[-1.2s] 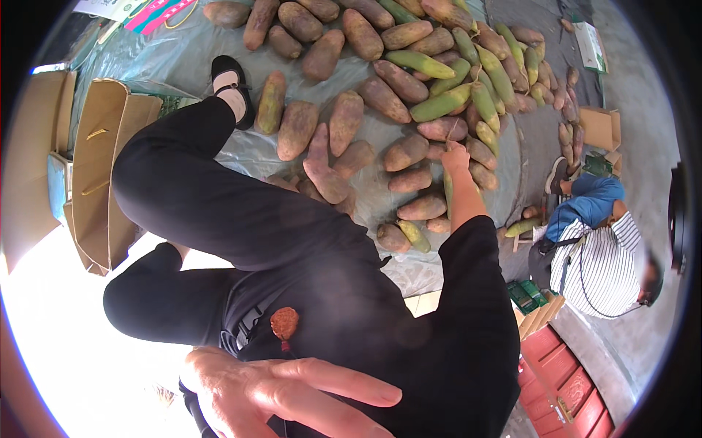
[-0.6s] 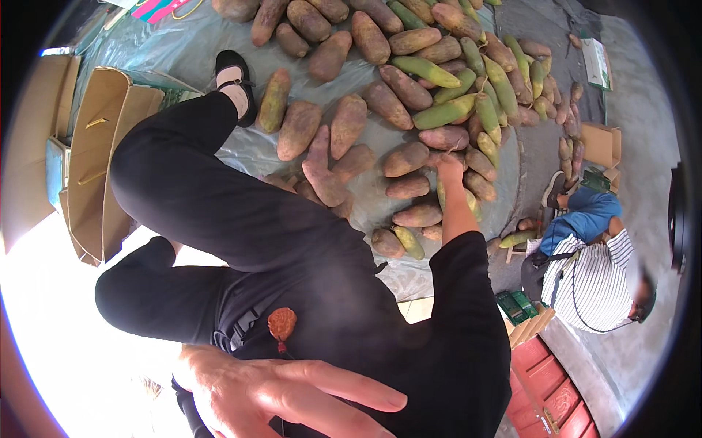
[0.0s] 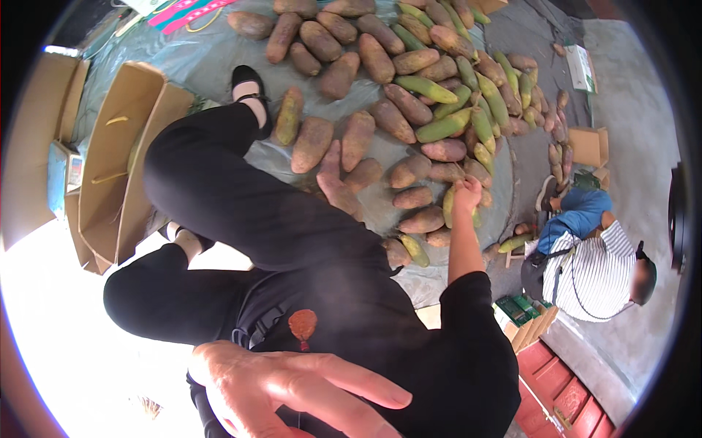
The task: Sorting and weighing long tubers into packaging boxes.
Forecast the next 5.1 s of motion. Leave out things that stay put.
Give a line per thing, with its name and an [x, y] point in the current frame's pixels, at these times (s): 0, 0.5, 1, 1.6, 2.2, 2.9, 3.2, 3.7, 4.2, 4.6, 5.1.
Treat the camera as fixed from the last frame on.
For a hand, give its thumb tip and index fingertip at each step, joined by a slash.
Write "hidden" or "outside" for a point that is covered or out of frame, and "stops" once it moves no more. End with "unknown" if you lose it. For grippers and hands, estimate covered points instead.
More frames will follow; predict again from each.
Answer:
yellow-green long tuber: [450, 205] [424, 144] [190, 6] [97, 206] hidden hidden hidden hidden hidden hidden hidden
left hand: outside [172, 430]/[179, 437] [99, 237]/[96, 224] [116, 228]/[112, 216] [116, 220]/[112, 208] [114, 213]/[111, 205] [115, 217]/[112, 208] [114, 219]/[109, 208] [117, 217]/[113, 206] [117, 218]/[113, 208] [118, 207]/[116, 195]
right hand: [458, 181]/[466, 175] [465, 120]/[475, 113] outside [94, 79]/[96, 75] [367, 178]/[369, 174] [373, 192]/[370, 189] [366, 191]/[363, 188] [364, 196]/[362, 196] [361, 191]/[359, 197] [362, 194]/[363, 194] [414, 174]/[417, 167]

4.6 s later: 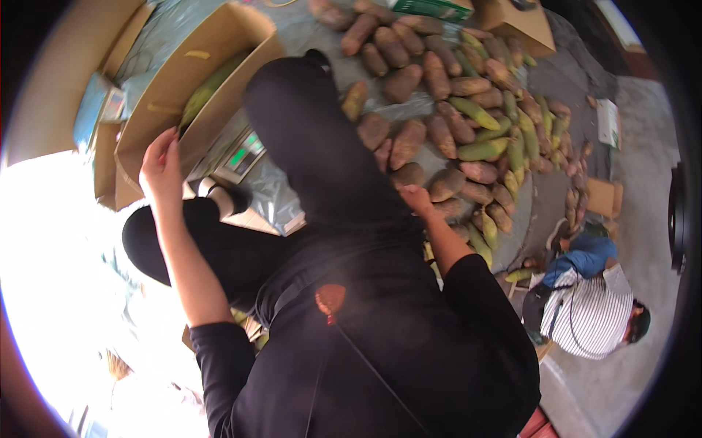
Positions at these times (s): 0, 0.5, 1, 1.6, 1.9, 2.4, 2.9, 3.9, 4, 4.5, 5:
left hand: [175, 139]/[174, 129] [179, 130]/[179, 119] [170, 141]/[169, 131] [108, 154]/[123, 169] [114, 161]/[115, 156] [124, 160]/[120, 152] [123, 161]/[121, 152] [126, 162]/[122, 153] [128, 159]/[124, 150] [127, 163]/[119, 156] [135, 170]/[125, 172]
right hand: [403, 196]/[403, 196] [451, 189]/[455, 184] [410, 189]/[410, 188] [411, 159]/[411, 162] [395, 176]/[394, 173] [400, 157]/[405, 156] [426, 98]/[417, 102] [443, 97]/[445, 113] [446, 109]/[444, 125] [411, 116]/[410, 108] [351, 24]/[349, 19]

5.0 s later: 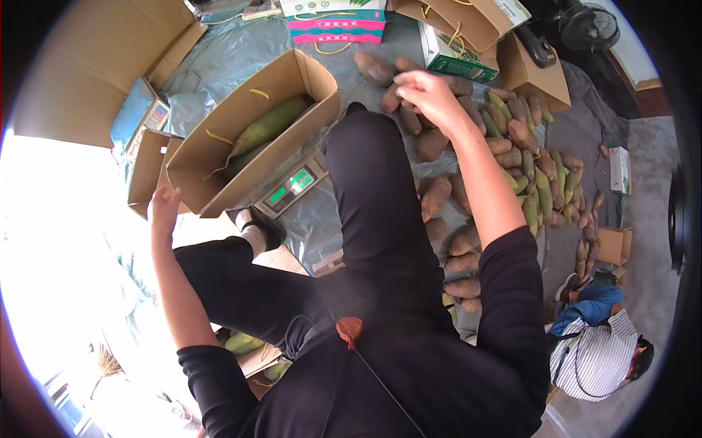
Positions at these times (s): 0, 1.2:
left hand: [178, 190]/[165, 189] [197, 198]/[193, 211]
right hand: [398, 90]/[395, 83] [313, 78]/[325, 70]

